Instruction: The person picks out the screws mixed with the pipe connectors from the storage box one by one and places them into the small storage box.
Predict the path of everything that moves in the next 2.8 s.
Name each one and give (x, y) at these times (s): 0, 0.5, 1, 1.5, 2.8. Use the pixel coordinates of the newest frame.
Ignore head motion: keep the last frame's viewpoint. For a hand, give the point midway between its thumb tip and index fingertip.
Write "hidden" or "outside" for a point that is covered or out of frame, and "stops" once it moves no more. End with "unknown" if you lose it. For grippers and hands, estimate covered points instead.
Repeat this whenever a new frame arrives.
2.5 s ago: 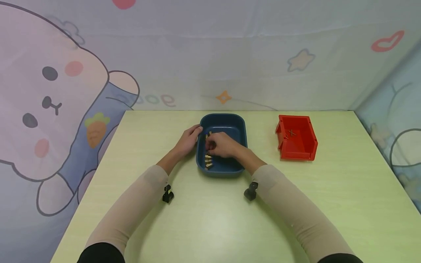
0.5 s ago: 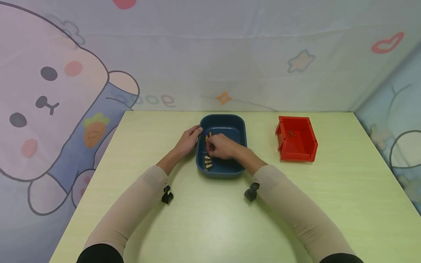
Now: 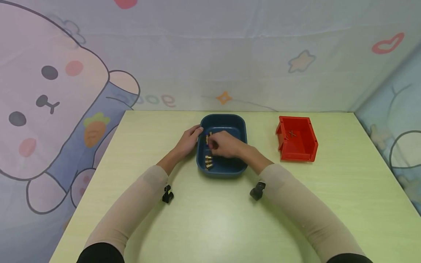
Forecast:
small thin metal screw: (209, 150) (215, 149) (221, 147) (223, 145) (241, 136)
right hand: (211, 149) (217, 147) (222, 146) (224, 146) (241, 137)

